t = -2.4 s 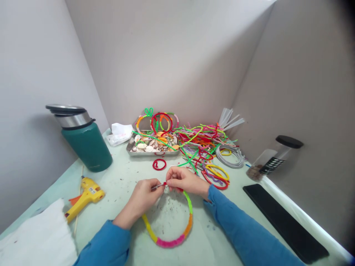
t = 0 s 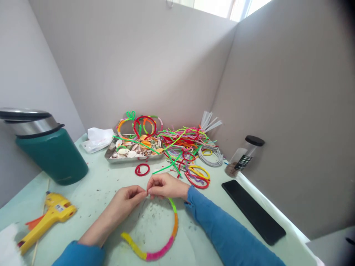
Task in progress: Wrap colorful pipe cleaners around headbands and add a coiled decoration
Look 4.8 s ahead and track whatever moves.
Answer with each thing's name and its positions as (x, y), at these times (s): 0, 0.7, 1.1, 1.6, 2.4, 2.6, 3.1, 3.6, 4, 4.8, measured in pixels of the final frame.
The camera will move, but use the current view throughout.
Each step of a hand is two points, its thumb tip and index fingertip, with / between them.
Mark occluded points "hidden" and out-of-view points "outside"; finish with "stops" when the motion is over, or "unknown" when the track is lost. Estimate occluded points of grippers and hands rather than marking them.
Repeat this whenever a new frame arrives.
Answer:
multicolored pipe-cleaner-wrapped headband: (169, 245) (172, 234) stops
pale pink pipe cleaner: hidden hidden (174, 159) (167, 163) (113, 168) (113, 163) (109, 167) (101, 181) (142, 157) (141, 174)
left hand: (151, 191)/(147, 200) (146, 191)/(151, 188) (144, 191)/(149, 185) (145, 188)/(147, 184) (132, 176)/(136, 176) (128, 174)/(134, 173) (123, 173)/(131, 173) (121, 173)/(130, 172) (110, 171)/(117, 171) (118, 172)/(125, 172)
right hand: (148, 193)/(148, 192) (181, 160)/(184, 165) (184, 157)/(184, 159) (179, 159)/(180, 161) (149, 184)/(154, 185) (168, 167)/(173, 171) (171, 161)/(173, 166) (148, 177)/(146, 187) (176, 156)/(175, 162) (163, 163)/(161, 174)

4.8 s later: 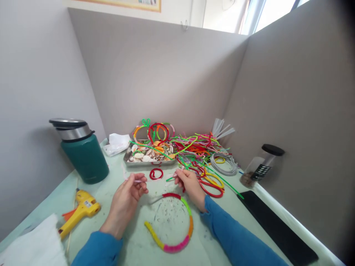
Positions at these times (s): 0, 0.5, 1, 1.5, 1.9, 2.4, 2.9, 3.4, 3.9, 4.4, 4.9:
pale pink pipe cleaner: (158, 177) (160, 171) (152, 162) (122, 218) (120, 211) (115, 215) (114, 219) (113, 221) (112, 222) (112, 223) (95, 238)
left hand: (138, 175)/(143, 175) (131, 173)/(137, 171) (129, 171)/(122, 162) (160, 190)/(163, 182) (158, 190)/(159, 191) (158, 190)/(160, 189) (156, 189)/(160, 188) (158, 192)/(161, 193) (157, 188)/(160, 189) (158, 190)/(160, 191) (162, 194)/(158, 198)
right hand: (177, 169)/(175, 179) (188, 163)/(185, 171) (183, 165)/(179, 170) (165, 180)/(165, 187) (168, 178)/(168, 181) (163, 184)/(162, 187) (164, 182)/(163, 190) (163, 189)/(163, 190) (167, 178)/(165, 186) (161, 190)/(161, 191) (167, 192)/(164, 195)

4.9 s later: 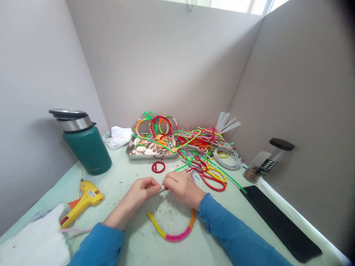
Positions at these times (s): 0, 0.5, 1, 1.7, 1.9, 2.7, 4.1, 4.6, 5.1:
multicolored pipe-cleaner-wrapped headband: (189, 230) (189, 231) (196, 224) (189, 229) (190, 229) (175, 238) (173, 227) (166, 233) (164, 238)
pale pink pipe cleaner: (99, 226) (103, 225) (101, 225) (161, 180) (161, 181) (160, 181) (115, 218) (114, 219) (161, 181)
left hand: (164, 186)/(159, 190) (162, 183)/(161, 188) (161, 180)/(162, 181) (162, 181)/(163, 178) (161, 181)/(162, 179) (165, 180)/(159, 180) (162, 182)/(163, 188) (162, 182)/(163, 187) (162, 181)/(163, 182)
right hand: (168, 184)/(166, 187) (167, 186)/(167, 183) (171, 185)/(169, 186) (165, 180)/(166, 181) (164, 180)/(166, 182) (161, 181)/(163, 182) (163, 179)/(163, 179) (164, 179)/(163, 180) (164, 181)/(164, 182)

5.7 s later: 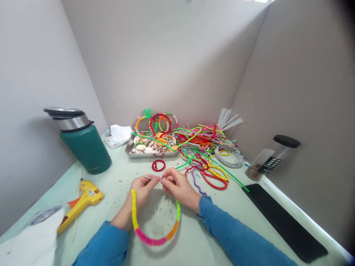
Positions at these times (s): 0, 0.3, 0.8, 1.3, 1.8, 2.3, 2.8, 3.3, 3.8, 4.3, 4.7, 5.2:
multicolored pipe-cleaner-wrapped headband: (163, 241) (165, 237) (162, 237) (172, 233) (184, 231) (188, 232) (198, 250) (190, 235) (159, 241) (165, 243) (171, 236) (186, 229)
pale pink pipe cleaner: (161, 180) (161, 178) (163, 178) (156, 182) (165, 186) (118, 199) (119, 202) (119, 203) (119, 202) (122, 197) (123, 195) (123, 190)
left hand: (162, 176)/(161, 180) (163, 177)/(162, 177) (163, 178)/(162, 181) (155, 173)/(157, 186) (165, 189)/(166, 189) (163, 188)/(165, 189) (164, 187)/(164, 190) (162, 182)/(164, 180) (163, 179)/(162, 184) (164, 180)/(162, 186) (162, 184)/(163, 184) (160, 185)/(163, 185)
right hand: (163, 181)/(163, 180) (164, 179)/(160, 175) (164, 179)/(161, 180) (167, 177)/(168, 179) (169, 181)/(168, 183) (170, 188)/(167, 190) (166, 195)/(167, 197) (167, 179)/(168, 182) (163, 184)/(164, 179) (165, 183)/(165, 184) stops

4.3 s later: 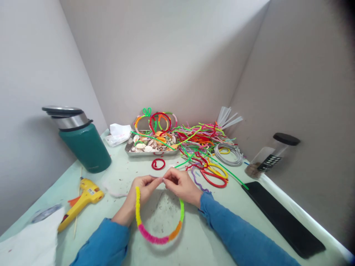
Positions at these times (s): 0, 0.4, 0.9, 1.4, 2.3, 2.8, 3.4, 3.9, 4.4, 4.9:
multicolored pipe-cleaner-wrapped headband: (165, 240) (171, 234) (186, 226) (191, 240) (188, 233) (178, 234) (175, 233) (174, 226) (169, 228) (179, 238)
pale pink pipe cleaner: (122, 195) (123, 193) (123, 189) (128, 187) (165, 180) (164, 181) (164, 181) (157, 170) (164, 182) (162, 183)
left hand: (163, 178)/(162, 184) (161, 182)/(163, 182) (160, 183)/(162, 183) (162, 187)/(167, 188) (164, 182)/(165, 183) (165, 184)/(167, 183) (162, 182)/(165, 183) (150, 169)/(152, 174) (161, 185)/(163, 186) (160, 180)/(162, 181)
right hand: (164, 181)/(164, 182) (167, 179)/(166, 180) (166, 181)/(167, 182) (165, 192)/(166, 193) (167, 179)/(168, 179) (166, 179)/(164, 179) (167, 179)/(165, 179) (169, 177)/(167, 177) (169, 177)/(167, 178) (168, 185)/(164, 188)

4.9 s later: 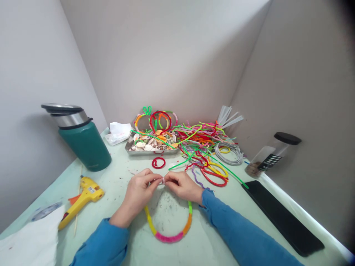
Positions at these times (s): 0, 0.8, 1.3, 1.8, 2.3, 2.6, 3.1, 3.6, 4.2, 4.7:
multicolored pipe-cleaner-wrapped headband: (179, 236) (177, 232) (180, 230) (185, 229) (194, 239) (201, 237) (177, 222) (205, 188) (145, 233) (136, 220)
pale pink pipe cleaner: (163, 182) (165, 176) (166, 178) (165, 180) (163, 188) (161, 186) (156, 157) (156, 139) (156, 139) (164, 140)
left hand: (160, 179)/(162, 180) (161, 180)/(162, 182) (164, 184)/(166, 184) (161, 183)/(163, 181) (163, 183)/(164, 184) (162, 181)/(162, 183) (147, 168)/(143, 160) (163, 175)/(165, 170) (162, 175)/(162, 174) (157, 170)/(155, 173)
right hand: (168, 184)/(164, 186) (168, 176)/(166, 174) (168, 176)/(166, 175) (168, 181)/(165, 181) (167, 188)/(166, 188) (167, 187)/(166, 186) (172, 169)/(171, 168) (163, 175)/(164, 177) (161, 179)/(164, 181) (178, 163)/(177, 167)

